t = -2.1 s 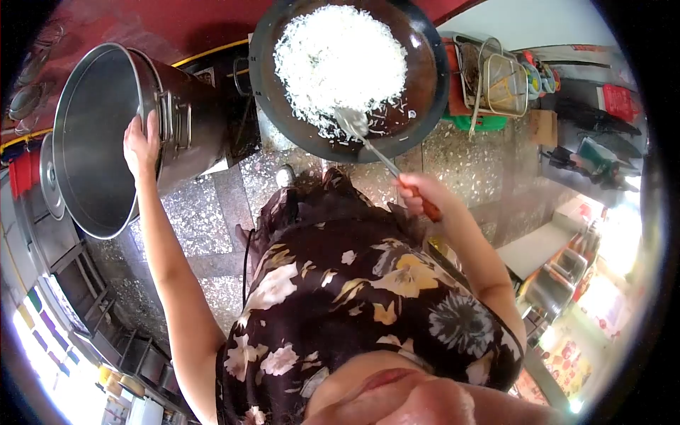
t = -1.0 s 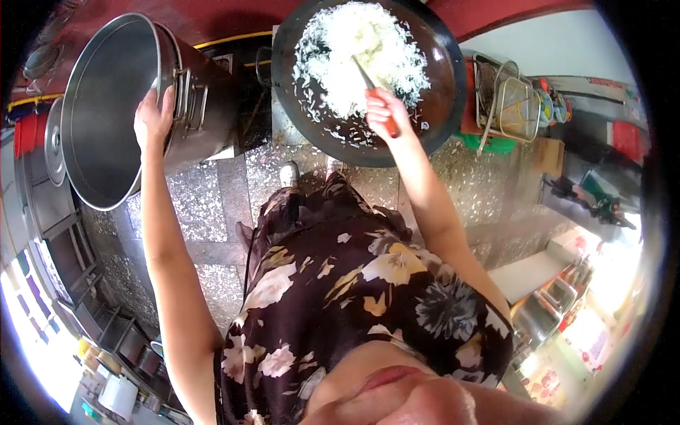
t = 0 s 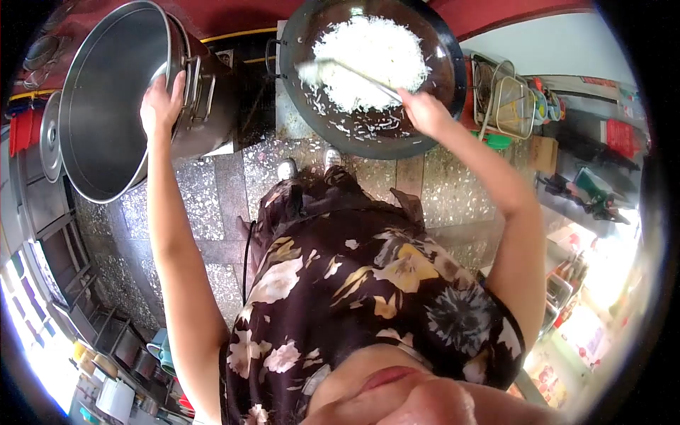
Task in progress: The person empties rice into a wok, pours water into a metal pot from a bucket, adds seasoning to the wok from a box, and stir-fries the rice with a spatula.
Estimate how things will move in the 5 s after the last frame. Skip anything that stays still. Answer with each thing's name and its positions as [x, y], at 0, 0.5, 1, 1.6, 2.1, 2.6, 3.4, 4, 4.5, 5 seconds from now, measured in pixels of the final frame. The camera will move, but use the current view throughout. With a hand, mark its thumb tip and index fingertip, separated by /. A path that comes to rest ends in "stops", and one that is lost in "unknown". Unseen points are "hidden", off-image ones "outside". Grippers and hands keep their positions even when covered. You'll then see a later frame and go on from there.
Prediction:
metal spatula with orange handle: [370, 81] [446, 121] [420, 94] [391, 86] [381, 126] [393, 146] [403, 142] [393, 100] [403, 141] [390, 162]
right hand: [410, 106]/[402, 91] [456, 136]/[462, 146] [441, 130]/[448, 129] [396, 105]/[403, 103] [388, 137]/[395, 146] [406, 156]/[398, 165] [419, 158]/[421, 165] [404, 126]/[402, 124] [421, 189]/[424, 164] [397, 204]/[405, 187]

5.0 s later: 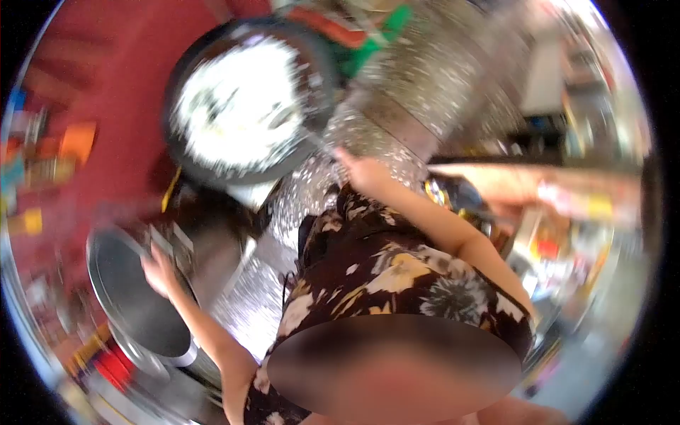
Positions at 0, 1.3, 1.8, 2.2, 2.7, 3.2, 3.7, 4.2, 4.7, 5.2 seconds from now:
metal spatula with orange handle: [319, 142] hidden hidden [421, 161] stops
yellow, red and white seasoning box: hidden hidden [553, 265] [517, 216] [532, 258] [553, 227] [549, 198] [482, 192] [500, 135] [523, 84]
left hand: [153, 245]/[147, 252] [543, 265]/[546, 259] [553, 266]/[557, 268] [520, 227]/[528, 221] [537, 268]/[533, 264] [550, 236]/[553, 221] [499, 194]/[513, 158] [490, 216]/[502, 185] [508, 190]/[516, 155] [547, 151]/[546, 127]
right hand: [347, 165]/[340, 147] [508, 293]/[510, 288] [543, 266]/[556, 261] [506, 208]/[515, 196] [525, 255]/[528, 238] [551, 210]/[537, 238] [557, 205]/[565, 179] [493, 198]/[501, 170] [509, 153]/[516, 118] [535, 101]/[543, 69]

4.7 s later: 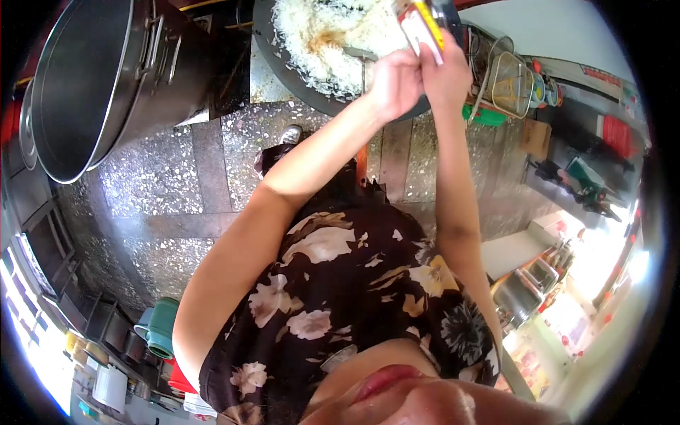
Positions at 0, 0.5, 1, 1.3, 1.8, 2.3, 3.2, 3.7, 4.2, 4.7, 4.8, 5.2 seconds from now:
metal spatula with orange handle: [363, 89] [363, 89] [363, 89] [363, 89] [363, 89] [363, 89] [352, 49] [397, 27] [433, 37] [360, 4] [379, 37] [325, 5]
yellow, red and white seasoning box: [422, 29] [461, 30] [460, 17] [475, 49] [451, 294] [419, 357] hidden hidden hidden hidden hidden hidden
left hand: [408, 54]/[427, 46] [459, 72]/[468, 69] [425, 32]/[449, 37] [453, 61]/[457, 57] [443, 284]/[456, 284] [406, 290]/[417, 292] [285, 122]/[292, 107] [222, 62]/[225, 48] [230, 42]/[230, 30] [248, 37]/[248, 23] [249, 41]/[248, 27] [254, 52]/[255, 39]
right hand: [423, 45]/[440, 32] [466, 47]/[484, 36] [458, 20]/[479, 15] [474, 64]/[485, 63] [447, 299]/[448, 296] [419, 355]/[415, 356] [349, 77]/[358, 57] [403, 21]/[403, 29] [451, 20]/[459, 29] outside [398, 14]/[388, 24] outside/[332, 2]

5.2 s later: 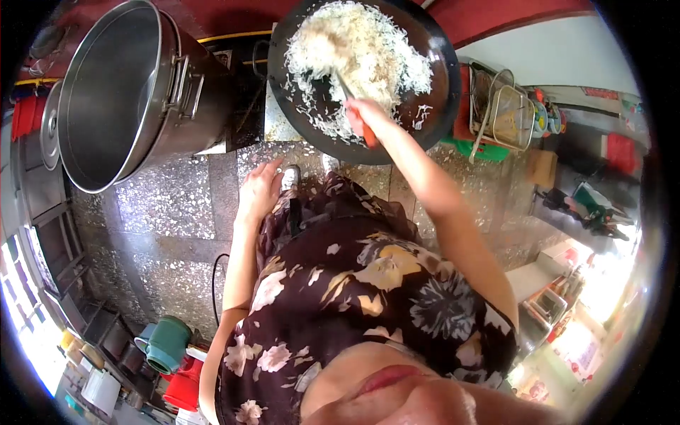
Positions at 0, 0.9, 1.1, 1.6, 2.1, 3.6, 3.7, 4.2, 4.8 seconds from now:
metal spatula with orange handle: [346, 91] [403, 91] [429, 144] [387, 100] [435, 88] [418, 88] [444, 101] [372, 91] [391, 85]
left hand: [280, 175]/[280, 160] [278, 172]/[279, 156] [282, 164]/[283, 148] [277, 162]/[278, 147] [281, 156]/[282, 142] [285, 175]/[285, 160] stops
right hand: [348, 103]/[350, 113] [418, 120]/[421, 107] [441, 157]/[442, 161] [397, 112]/[390, 116] [436, 108]/[435, 102] [451, 118]/[441, 95] [472, 126]/[462, 108] [380, 99]/[376, 104] [392, 99]/[398, 97]

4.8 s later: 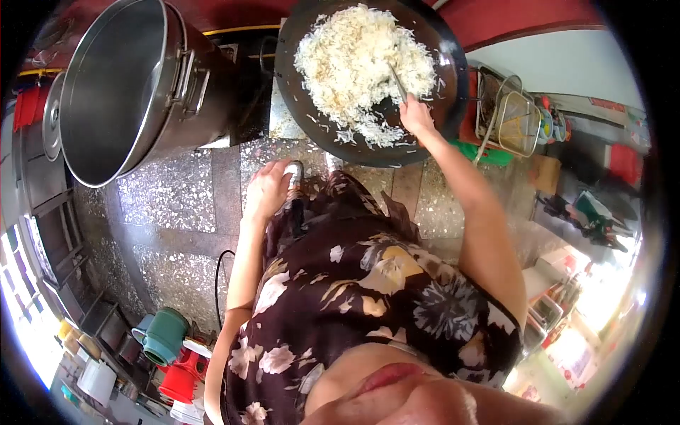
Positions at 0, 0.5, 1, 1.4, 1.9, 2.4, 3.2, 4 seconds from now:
metal spatula with orange handle: [401, 87] [415, 158] [393, 135] [372, 92] [416, 170] [407, 96] [385, 29] [396, 142]
left hand: [288, 174]/[288, 159] [285, 165]/[285, 150] [289, 168]/[291, 152] [291, 173]/[292, 157] [297, 171]/[298, 156] [297, 177]/[299, 160] [281, 181]/[279, 165] [301, 165]/[303, 149]
right hand: [402, 101]/[408, 100] [440, 172]/[443, 178] [406, 153]/[395, 162] [370, 96]/[368, 106] [420, 188]/[416, 188] [421, 120]/[420, 105] [416, 50]/[419, 49] [421, 177]/[420, 156]

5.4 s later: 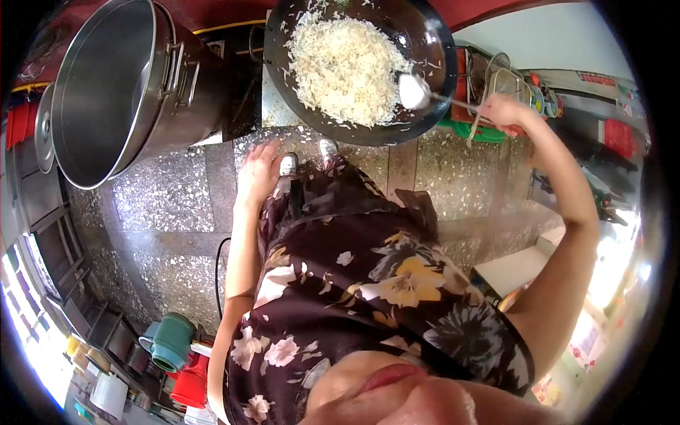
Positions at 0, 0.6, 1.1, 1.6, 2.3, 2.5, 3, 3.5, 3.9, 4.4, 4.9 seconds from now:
metal spatula with orange handle: [455, 102] [431, 100] [366, 68] [406, 129] [420, 132] [349, 90] [398, 141] [403, 88] [417, 149] [384, 25] [391, 122]
left hand: [280, 156]/[279, 141] [276, 150]/[277, 134] [288, 144]/[288, 129] [289, 146]/[290, 129] [289, 151]/[289, 134] [285, 158]/[286, 141] [289, 153]/[289, 136] [283, 152]/[283, 137] [297, 143]/[299, 129] [268, 161]/[267, 146] [283, 160]/[283, 144]
right hand: [478, 108]/[491, 120] [448, 100]/[453, 121] [380, 74]/[374, 87] [416, 138]/[415, 151] [445, 137]/[452, 151] [359, 94]/[359, 109] [413, 144]/[413, 158] [411, 99]/[403, 104] [415, 159]/[412, 163] [372, 38]/[377, 35] [430, 149]/[418, 130]

